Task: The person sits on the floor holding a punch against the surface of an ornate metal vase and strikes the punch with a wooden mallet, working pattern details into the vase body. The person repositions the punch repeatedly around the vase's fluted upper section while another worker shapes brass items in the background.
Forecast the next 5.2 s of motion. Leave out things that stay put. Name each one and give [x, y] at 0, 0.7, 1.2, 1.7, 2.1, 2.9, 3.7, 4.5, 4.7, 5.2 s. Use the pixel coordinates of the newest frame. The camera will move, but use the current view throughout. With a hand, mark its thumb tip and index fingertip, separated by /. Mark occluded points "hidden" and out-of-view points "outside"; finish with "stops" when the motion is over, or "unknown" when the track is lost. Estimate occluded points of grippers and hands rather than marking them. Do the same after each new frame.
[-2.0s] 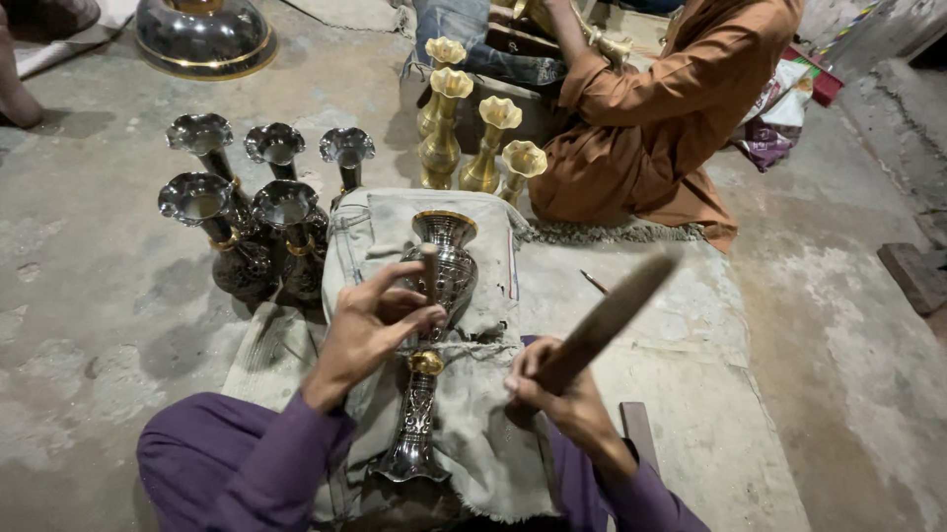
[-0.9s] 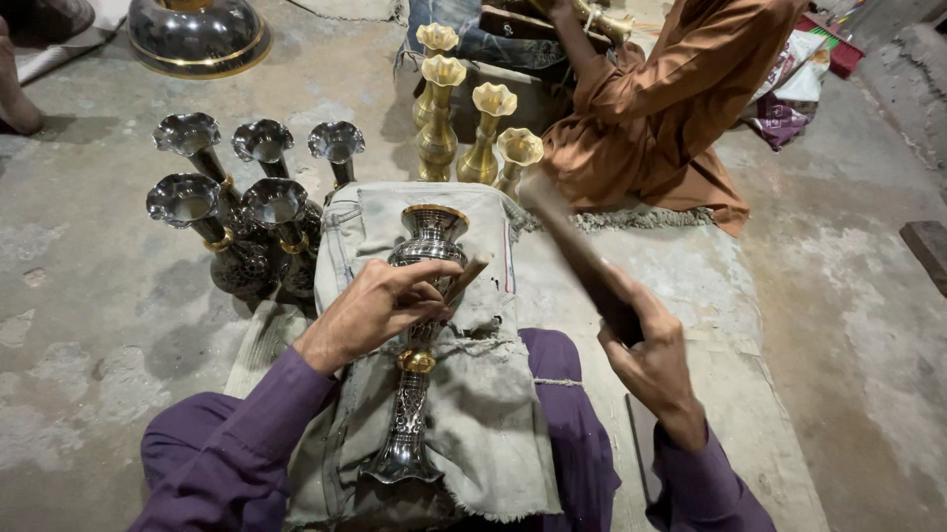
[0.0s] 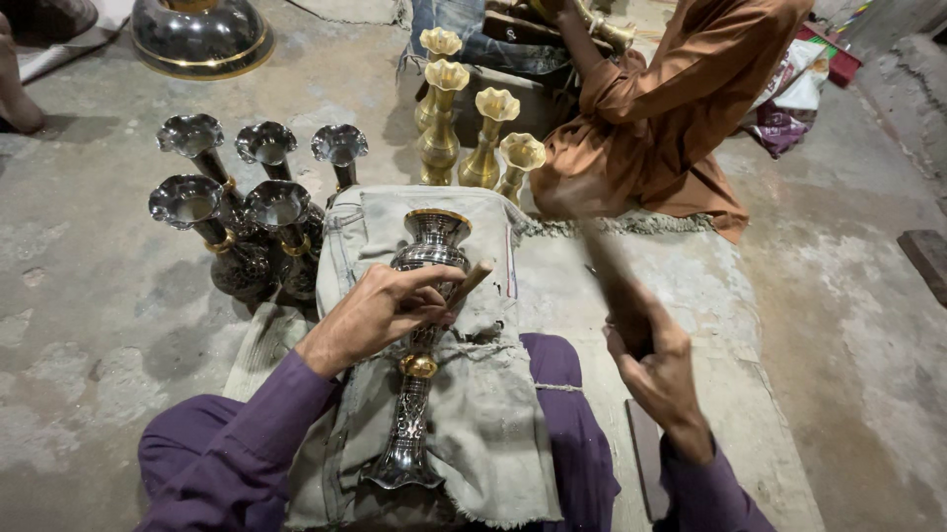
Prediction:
small metal punch: [463, 291] [464, 290] [468, 293] [470, 294] [469, 293] [462, 284] [481, 296] stops
flat wooden mallet stick: [613, 281] [595, 297] [636, 252] [632, 247] [602, 281] [579, 274] [596, 299] [620, 301] [611, 303] [605, 302]
left hand: [446, 318]/[468, 275] [443, 315]/[468, 275] [449, 319]/[473, 277] [453, 319]/[476, 278] [451, 319]/[475, 277] [450, 311]/[469, 278] [462, 320]/[484, 282] [468, 317]/[486, 282] stops
right hand: [609, 332]/[616, 282] [598, 328]/[598, 292] [586, 318]/[600, 263] [593, 306]/[599, 268] [598, 310]/[592, 259] [584, 335]/[590, 278] [557, 351]/[577, 344] [583, 346]/[592, 320] stops

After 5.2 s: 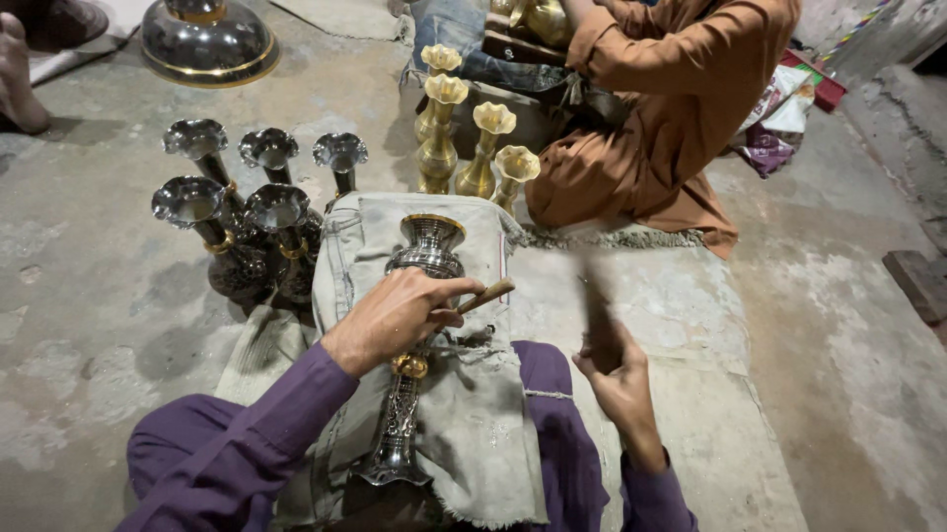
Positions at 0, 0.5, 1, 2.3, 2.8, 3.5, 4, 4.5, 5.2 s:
small metal punch: [479, 300] [481, 300] [482, 299] [479, 294] [480, 297] [422, 261] [472, 291] [466, 285] [466, 281]
flat wooden mallet stick: [596, 312] [594, 316] [590, 318] [581, 300] [573, 306] [680, 346] [588, 303] [581, 282] [601, 260]
left hand: [462, 321]/[482, 288] [462, 320]/[485, 287] [462, 318]/[483, 286] [455, 321]/[478, 282] [455, 323]/[483, 283] [415, 293]/[427, 250] [453, 318]/[478, 285] [450, 312]/[468, 270] [452, 309]/[466, 266]
right hand: [579, 357]/[590, 329] [579, 358]/[588, 333] [586, 361]/[595, 332] [589, 344]/[596, 307] [586, 354]/[586, 318] [580, 389]/[609, 364] [555, 379]/[572, 353] [583, 337]/[607, 291] [598, 330]/[599, 282]

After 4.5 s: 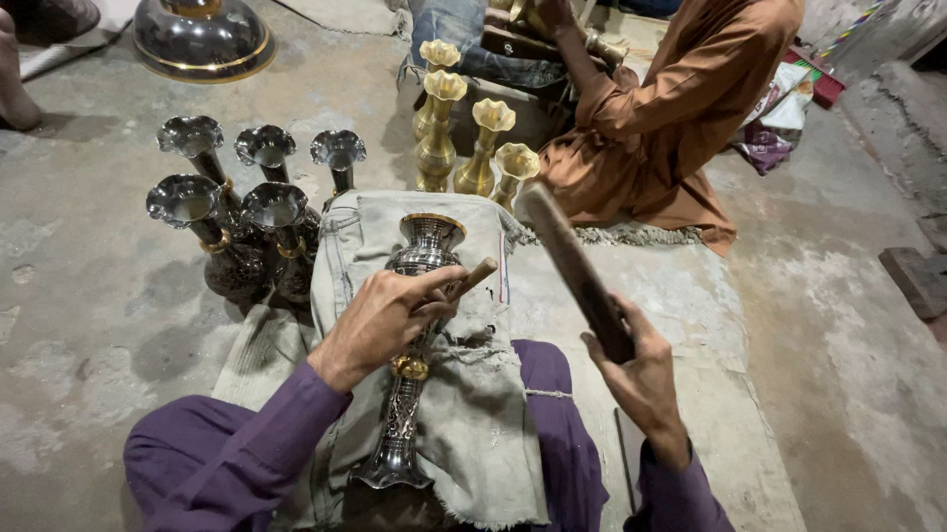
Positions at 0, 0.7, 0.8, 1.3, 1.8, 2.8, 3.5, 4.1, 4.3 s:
small metal punch: [466, 285] [466, 281] [466, 281] [470, 282] [417, 237] [431, 234] stops
flat wooden mallet stick: [582, 281] [601, 259] [576, 295] [564, 291] [594, 323] [570, 226] [544, 144] [587, 193] [552, 151]
left hand: [450, 311]/[468, 270] [452, 309]/[466, 266] [450, 310]/[463, 268] [448, 306]/[467, 271] [424, 261]/[421, 217] [443, 259]/[430, 216] stops
right hand: [584, 336]/[607, 290] [599, 329]/[600, 281] [608, 334]/[598, 282] [600, 341]/[590, 284] [496, 393]/[509, 372] [622, 268]/[593, 208] [613, 211]/[582, 130] [613, 211]/[579, 139] [613, 210]/[584, 132]

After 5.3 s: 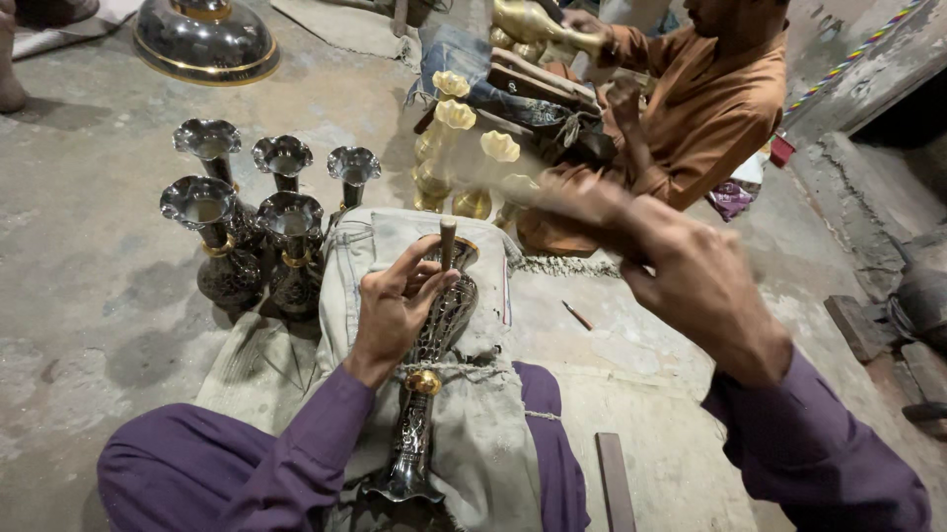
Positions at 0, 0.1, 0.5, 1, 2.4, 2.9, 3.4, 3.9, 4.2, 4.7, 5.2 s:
small metal punch: [447, 253] [446, 252] [447, 255] [456, 268] [455, 267] [455, 267] [453, 267] [453, 269] [453, 269] [456, 269] [461, 268]
flat wooden mallet stick: [584, 211] [592, 224] [572, 237] [564, 292] [590, 231] [607, 255] [611, 264] [608, 245] [609, 266] [606, 267] [600, 267]
right hand: [616, 248]/[598, 175] [616, 245]/[590, 182] [603, 262]/[577, 191] [596, 321]/[568, 264] [629, 264]/[618, 211] [648, 275]/[631, 223] [641, 277]/[607, 226] [639, 275]/[625, 213] [643, 279]/[625, 220] [638, 278]/[618, 225] [635, 289]/[613, 233]

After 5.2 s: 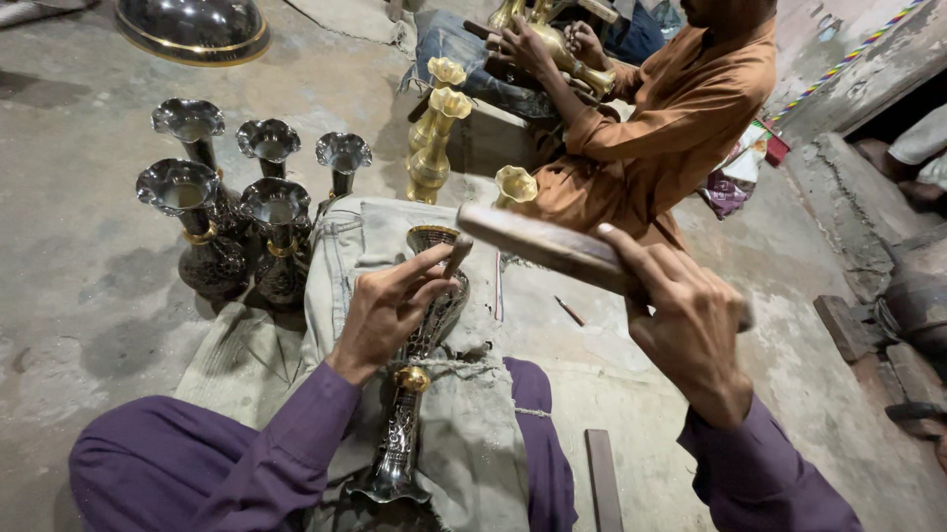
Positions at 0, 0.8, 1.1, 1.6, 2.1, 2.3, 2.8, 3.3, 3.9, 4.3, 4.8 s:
small metal punch: [453, 262] [460, 263] [462, 265] [393, 231] [453, 244] [450, 246] [450, 246] [454, 241] stops
flat wooden mallet stick: [595, 263] [596, 283] [577, 286] [679, 358] [566, 282] [550, 309] [595, 247] [579, 239] [569, 219] [577, 158] [586, 154]
left hand: [447, 285]/[451, 243] [452, 284]/[459, 246] [453, 288]/[460, 249] [397, 244]/[395, 211] [451, 268]/[456, 228] [450, 270]/[454, 231] [447, 270]/[454, 235] [449, 268]/[456, 229] stops
right hand: [629, 286]/[609, 228] [623, 310]/[618, 247] [618, 323]/[615, 267] [560, 396]/[589, 372] [560, 346]/[580, 300] [576, 348]/[571, 293] [622, 288]/[611, 223] [620, 279]/[585, 212] [613, 257]/[582, 192] [589, 236]/[600, 173] [600, 222]/[620, 156]

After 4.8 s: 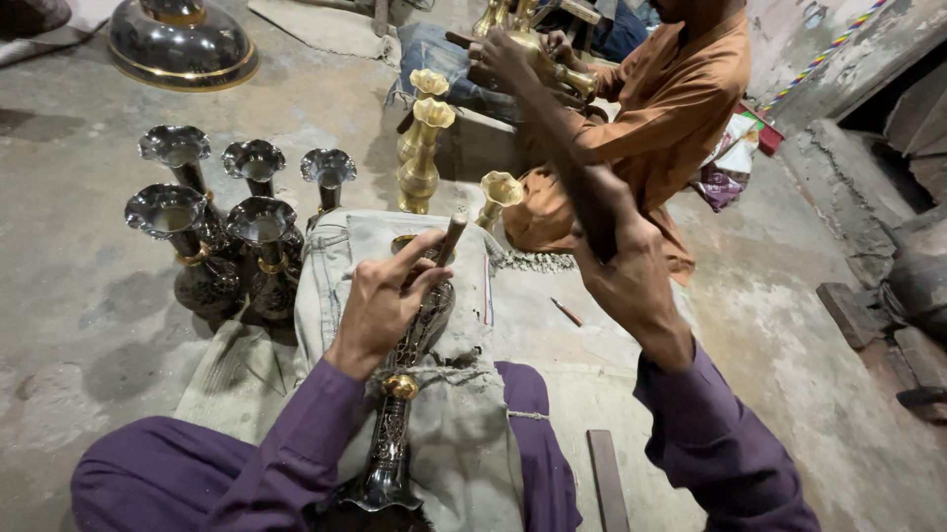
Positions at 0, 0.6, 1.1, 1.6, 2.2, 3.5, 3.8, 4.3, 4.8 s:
flat wooden mallet stick: [562, 155] [564, 158] [538, 204] [548, 222] [553, 181] [551, 173] [552, 153] [556, 360] [545, 296]
right hand: [582, 222]/[595, 156] [573, 236]/[587, 172] [580, 251]/[567, 179] [584, 250]/[536, 186] [580, 229]/[576, 158] [574, 234]/[570, 160] [566, 233]/[571, 160] [466, 410]/[484, 386] [548, 349]/[566, 296]

